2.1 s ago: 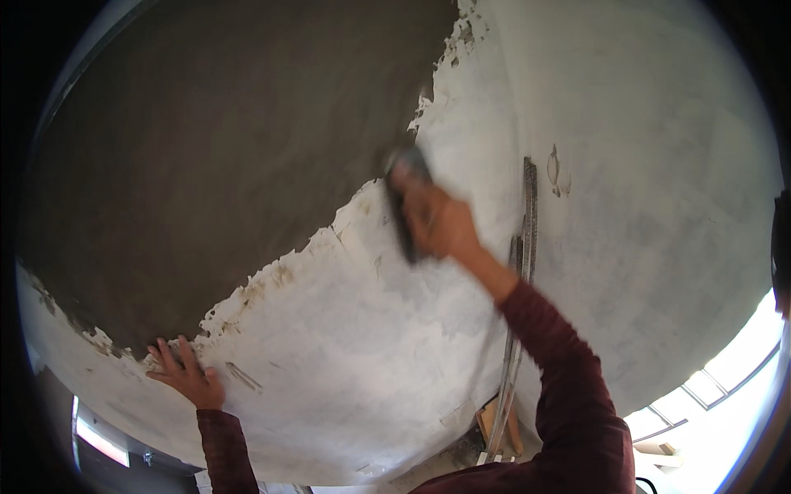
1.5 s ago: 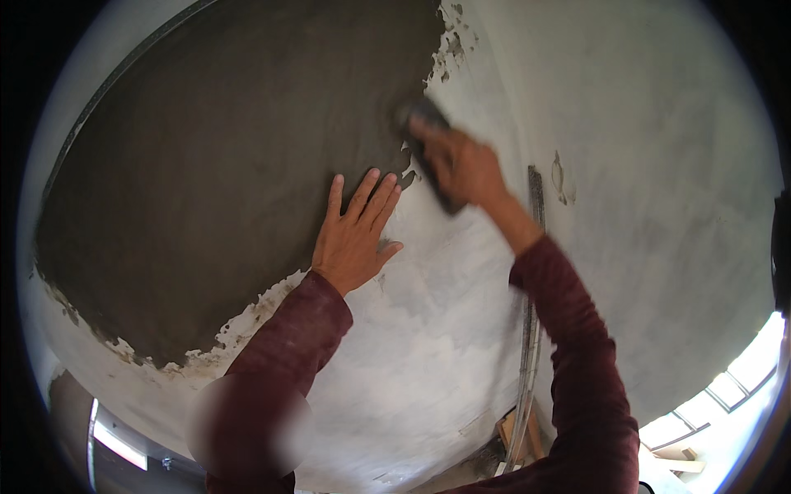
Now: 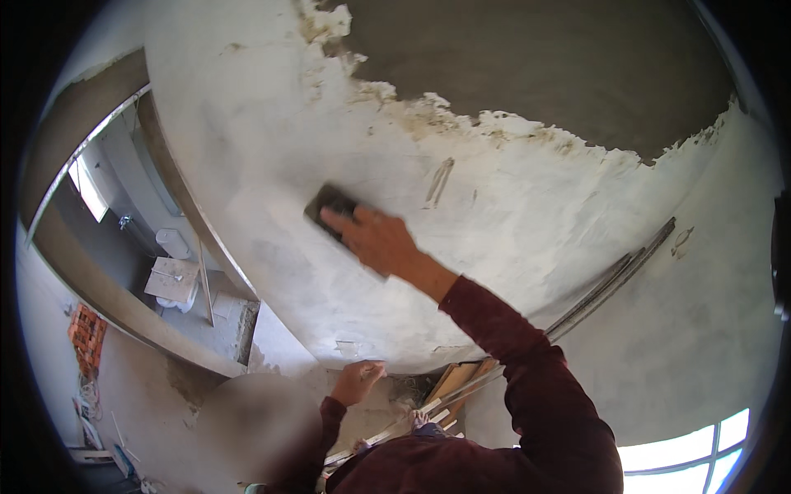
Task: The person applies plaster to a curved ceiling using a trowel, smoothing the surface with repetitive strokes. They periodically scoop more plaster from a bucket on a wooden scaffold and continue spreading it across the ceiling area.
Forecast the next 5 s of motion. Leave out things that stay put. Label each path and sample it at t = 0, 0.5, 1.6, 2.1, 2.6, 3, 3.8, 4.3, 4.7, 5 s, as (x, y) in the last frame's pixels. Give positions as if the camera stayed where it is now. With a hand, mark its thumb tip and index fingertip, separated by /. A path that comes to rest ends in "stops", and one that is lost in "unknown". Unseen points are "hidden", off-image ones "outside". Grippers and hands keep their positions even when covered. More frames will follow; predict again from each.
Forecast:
dark rectangular plastering trowel: (347, 226) (341, 366) (307, 456) (322, 447) (281, 476) (281, 490) (282, 489) (279, 474) (248, 405) (356, 287)
left hand: (377, 374)/(375, 368) (383, 467)/(379, 466) (403, 468)/(394, 470) (398, 474)/(389, 475) (383, 475)/(375, 477) (370, 485)/(366, 486) (364, 487)/(359, 488) (380, 484)/(369, 484) (309, 466)/(301, 464) (214, 293)/(198, 276)
right hand: (357, 234)/(331, 204) (338, 357)/(324, 366) (308, 457)/(305, 455) (317, 447)/(314, 440) (273, 477)/(274, 476) (274, 489)/(275, 491) (284, 483)/(281, 481) (284, 468)/(283, 469) (260, 397)/(250, 395) (373, 293)/(354, 272)

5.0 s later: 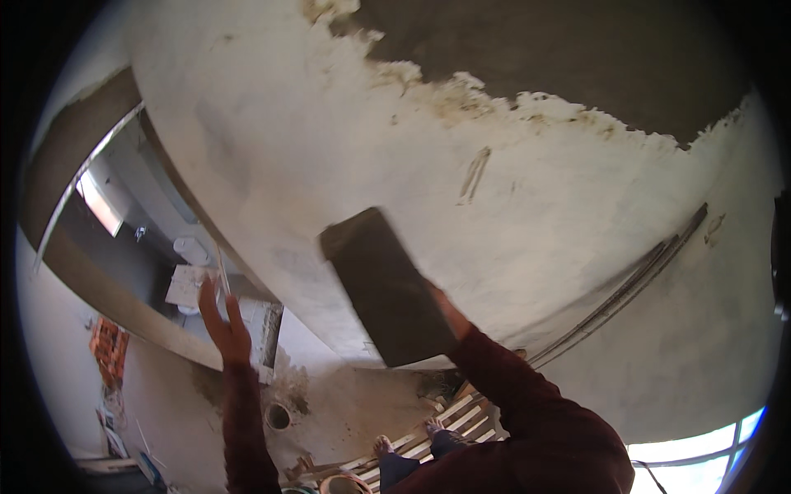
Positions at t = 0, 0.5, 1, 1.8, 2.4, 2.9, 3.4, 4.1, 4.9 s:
dark rectangular plastering trowel: (387, 288) (475, 143) (473, 131) (465, 156) (439, 143) (358, 167) (382, 139) (425, 115) (560, 115)
left hand: (232, 300)/(214, 282) (296, 78)/(257, 46) (295, 82)/(262, 49) unknown
right hand: (407, 294)/(384, 271) (481, 177)/(496, 140) (466, 160)/(489, 129) (476, 183)/(498, 154) (447, 170)/(458, 137) (387, 195)/(381, 156) (406, 177)/(397, 134) (426, 138)/(423, 96) (546, 123)/(566, 98)

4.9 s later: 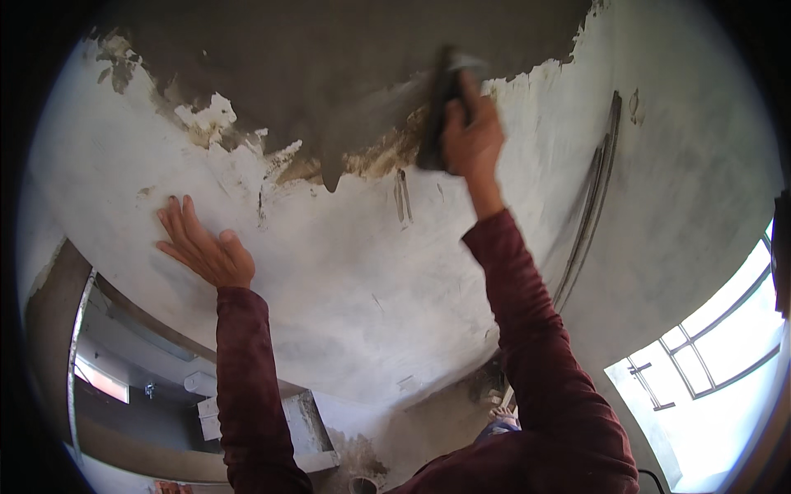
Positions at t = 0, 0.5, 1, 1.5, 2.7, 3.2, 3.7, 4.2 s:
dark rectangular plastering trowel: (447, 112) (396, 181) (356, 116) (366, 129) (322, 202) (385, 105) (483, 77) (481, 122)
left hand: (226, 230)/(187, 193) (226, 231)/(187, 193) (226, 249)/(181, 204) (228, 247)/(182, 203) (233, 237)/(192, 195) (234, 228)/(195, 189) (233, 227)/(191, 190) (240, 230)/(193, 192)
right hand: (439, 126)/(444, 95) (416, 163)/(422, 126) (366, 137)/(351, 100) (370, 143)/(354, 111) (335, 191)/(301, 170) (393, 117)/(387, 80) (468, 80)/(475, 56) (488, 114)/(496, 83)

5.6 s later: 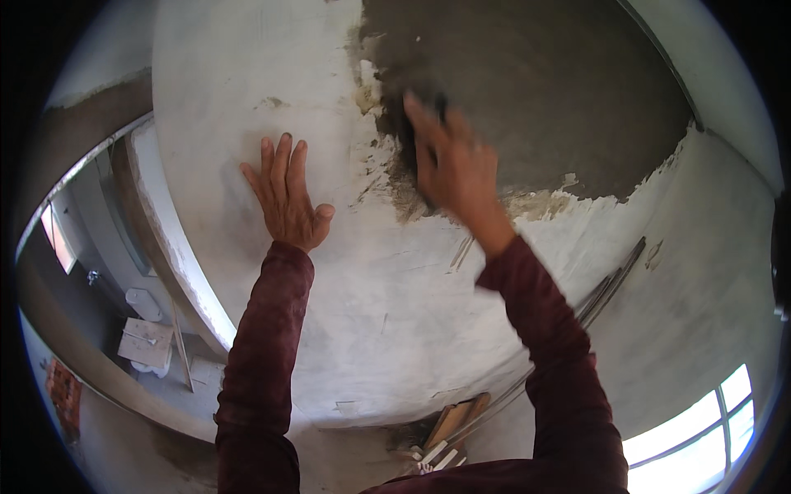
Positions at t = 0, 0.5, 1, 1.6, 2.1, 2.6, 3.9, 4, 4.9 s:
dark rectangular plastering trowel: (421, 143) (402, 68) (421, 156) (551, 174) (580, 189) (566, 174) (601, 171) (543, 191) (478, 412)
left hand: (331, 208)/(297, 143) (336, 208)/(303, 141) (336, 205)/(307, 137) (345, 199)/(320, 137) unknown
right hand: (427, 147)/(416, 108) (415, 76)/(394, 40) (434, 169)/(410, 137) (544, 166)/(560, 142) (583, 179)/(599, 164) (562, 177)/(571, 155) (593, 174)/(613, 161) (542, 201)/(554, 178) (481, 403)/(470, 399)

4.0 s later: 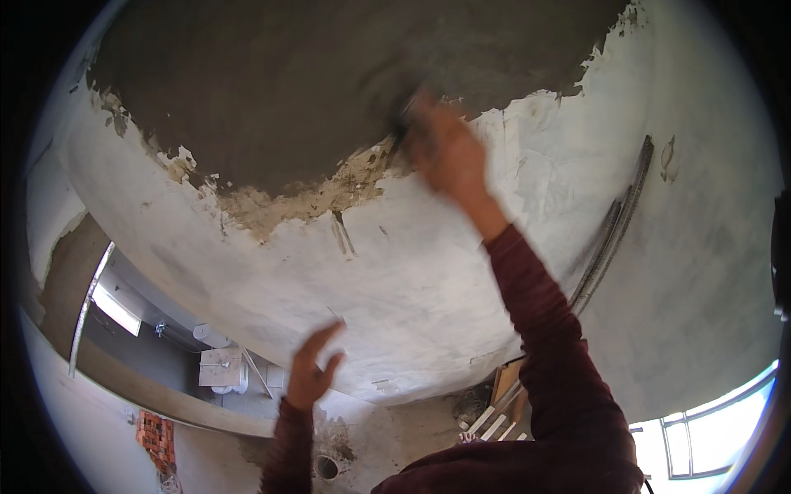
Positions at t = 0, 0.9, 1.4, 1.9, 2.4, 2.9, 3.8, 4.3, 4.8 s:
dark rectangular plastering trowel: (417, 128) (481, 386) (469, 157) (325, 408) outside outside (302, 422) (454, 124) (469, 117)
left hand: (346, 357)/(342, 328) (439, 198)/(430, 140) (386, 328)/(371, 295) (358, 453)/(378, 437) outside outside (332, 438)/(329, 418) (234, 269)/(206, 258) (210, 245)/(181, 234)
right hand: (424, 140)/(424, 106) (482, 376)/(473, 371) (464, 175)/(468, 137) (333, 407)/(320, 407) (413, 470)/(412, 469) (476, 458)/(469, 454) (314, 416)/(304, 415) (457, 141)/(481, 112) (466, 143)/(476, 100)

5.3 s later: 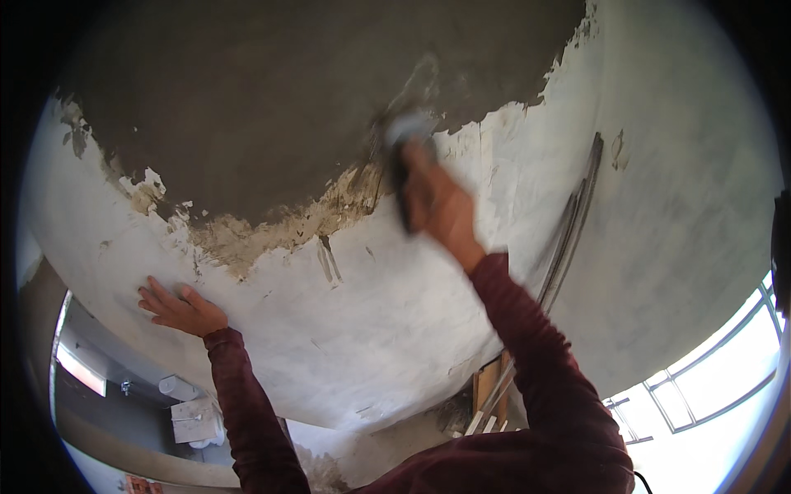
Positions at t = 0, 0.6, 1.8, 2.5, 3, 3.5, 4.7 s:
dark rectangular plastering trowel: (409, 173) (456, 154) (421, 172) (473, 81) (378, 209) (342, 270) (485, 142)
right hand: (419, 165)/(415, 126) (453, 165)/(459, 133) (436, 168)/(432, 129) (460, 89)/(493, 66) (389, 224)/(395, 191) (366, 278)/(356, 244) (475, 150)/(490, 125)

